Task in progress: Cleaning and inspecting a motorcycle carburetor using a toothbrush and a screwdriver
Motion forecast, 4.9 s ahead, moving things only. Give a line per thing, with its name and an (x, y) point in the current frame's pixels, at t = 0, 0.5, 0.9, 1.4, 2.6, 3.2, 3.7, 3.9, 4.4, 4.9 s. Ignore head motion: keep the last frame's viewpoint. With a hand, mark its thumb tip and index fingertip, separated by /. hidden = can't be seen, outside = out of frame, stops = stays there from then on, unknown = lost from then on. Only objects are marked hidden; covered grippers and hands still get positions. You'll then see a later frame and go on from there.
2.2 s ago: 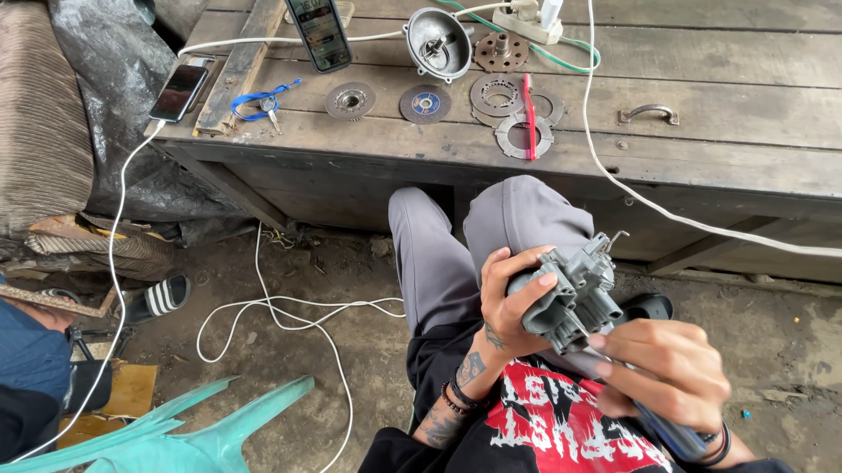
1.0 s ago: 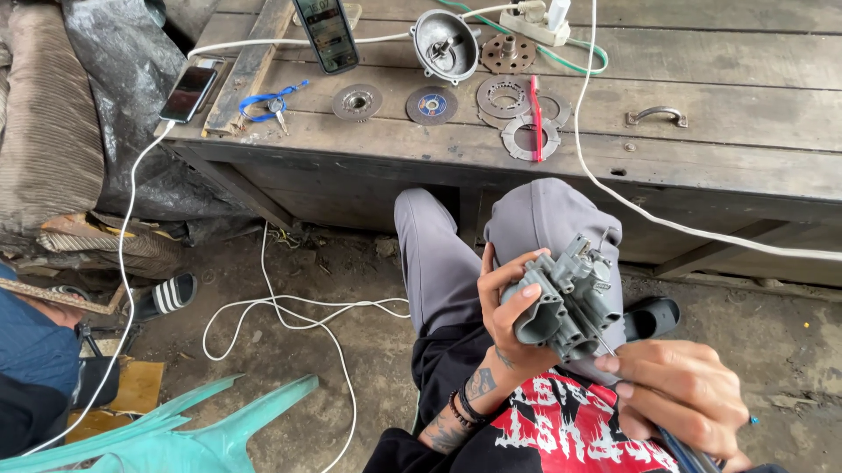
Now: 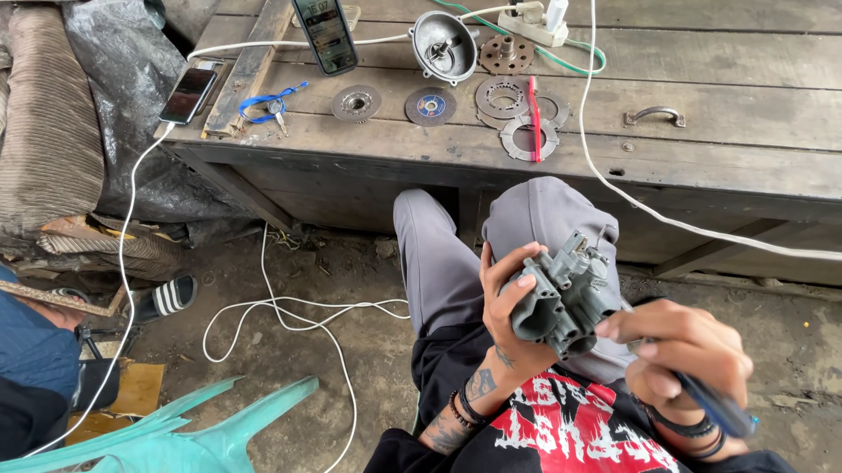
grey metal carburetor body: (562, 296) (561, 294) (560, 294) (564, 288) (576, 280) (575, 283) (573, 278) stops
blue-handled screwdriver: (674, 373) (677, 377) (730, 408) (682, 381) (696, 345) (741, 370) (717, 354) (667, 334) (705, 355) (725, 385)
left hand: (574, 309)/(531, 285) (570, 300)/(527, 283) (574, 304)/(528, 283) (592, 317)/(532, 272) (586, 293)/(549, 248) (590, 297)/(547, 254) (581, 290)/(545, 252) (576, 286)/(541, 251) (584, 300)/(540, 253) (582, 283)/(542, 249)
right hand: (659, 378)/(651, 368) (661, 383)/(659, 365) (685, 394)/(749, 426) (676, 387)/(670, 365) (697, 354)/(684, 334) (732, 389)/(699, 367) (723, 372)/(698, 343) (661, 343)/(652, 336) (724, 386)/(693, 358) (772, 432)/(739, 382)

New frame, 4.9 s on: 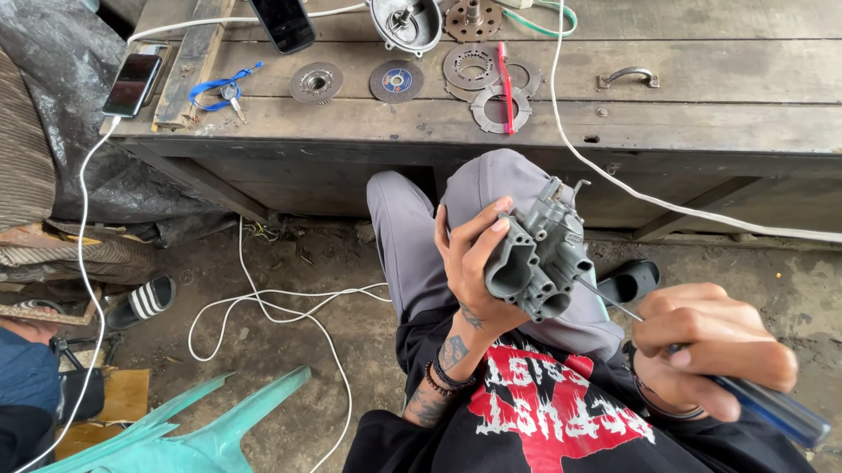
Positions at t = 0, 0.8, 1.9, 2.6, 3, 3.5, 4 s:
blue-handled screwdriver: (691, 361) (707, 361) (770, 358) (738, 341) (727, 337) (833, 375) (771, 355)
left hand: (547, 265)/(505, 232) (577, 284)/(498, 232) (578, 278)/(486, 237) (580, 318)/(525, 251) (588, 291)/(507, 244) (569, 317)/(509, 255) (580, 300)/(455, 214)
right hand: (736, 408)/(705, 357) (763, 417)/(715, 361) (751, 388)/(757, 385) outside/(764, 353) (798, 390)/(752, 341) outside/(824, 395) outside

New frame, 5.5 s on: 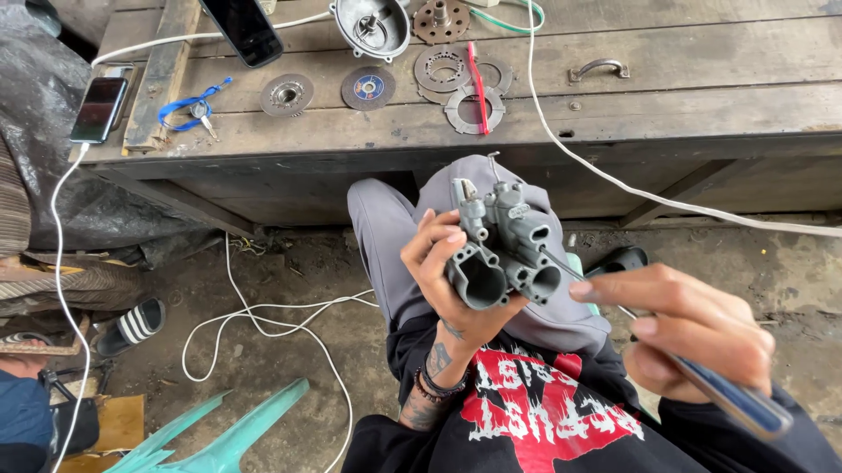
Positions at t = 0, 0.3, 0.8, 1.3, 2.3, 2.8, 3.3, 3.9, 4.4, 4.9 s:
blue-handled screwdriver: (655, 335) (756, 358) (765, 332) (664, 252) (594, 198) (663, 191) (713, 170) (711, 173) (703, 183) (773, 176)
left hand: (537, 283)/(459, 239) (531, 288)/(465, 239) (530, 271)/(451, 243) (533, 276)/(456, 246) (538, 259)/(457, 250) (535, 262)/(454, 248) (544, 271)/(451, 243) (544, 278)/(450, 241) (532, 257)/(450, 243) (549, 282)/(451, 242)
right hand: (638, 324)/(661, 339) (747, 346)/(772, 409) outside/(836, 330) outside (600, 204)/(593, 202) (666, 198)/(659, 192) (716, 177)/(708, 174) (713, 179)/(706, 177) (707, 189)/(700, 187) (787, 180)/(777, 184)

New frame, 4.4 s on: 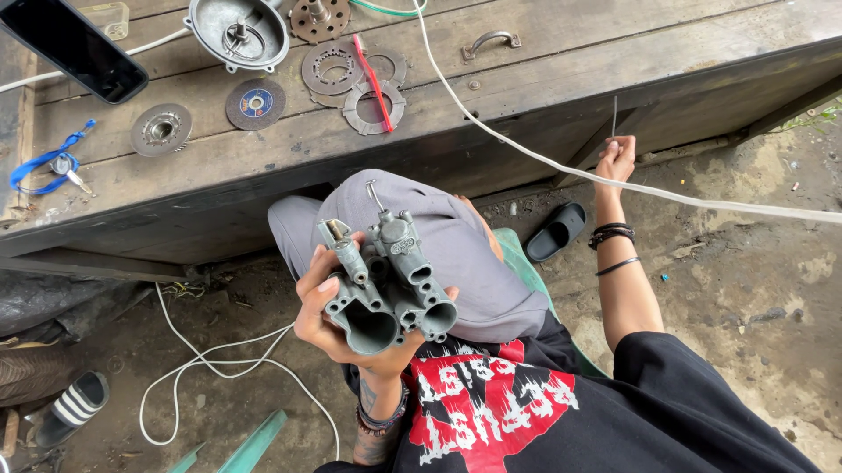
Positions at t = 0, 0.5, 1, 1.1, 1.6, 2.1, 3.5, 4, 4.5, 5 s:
blue-handled screwdriver: (613, 134) (672, 117) (681, 108) (678, 110) (664, 117) (650, 121) (660, 135) (668, 127) (680, 137) (665, 121)
left hand: (430, 275)/(334, 284) (452, 298)/(332, 286) stops
right hand: (618, 139)/(612, 138) (683, 118)/(676, 124) (695, 104)/(688, 112) (693, 105)/(687, 115) (678, 111)/(670, 124) (663, 115)/(656, 129) (665, 133)/(663, 132) (677, 131)/(678, 130) (682, 143)/(675, 133) (662, 129)/(665, 120)

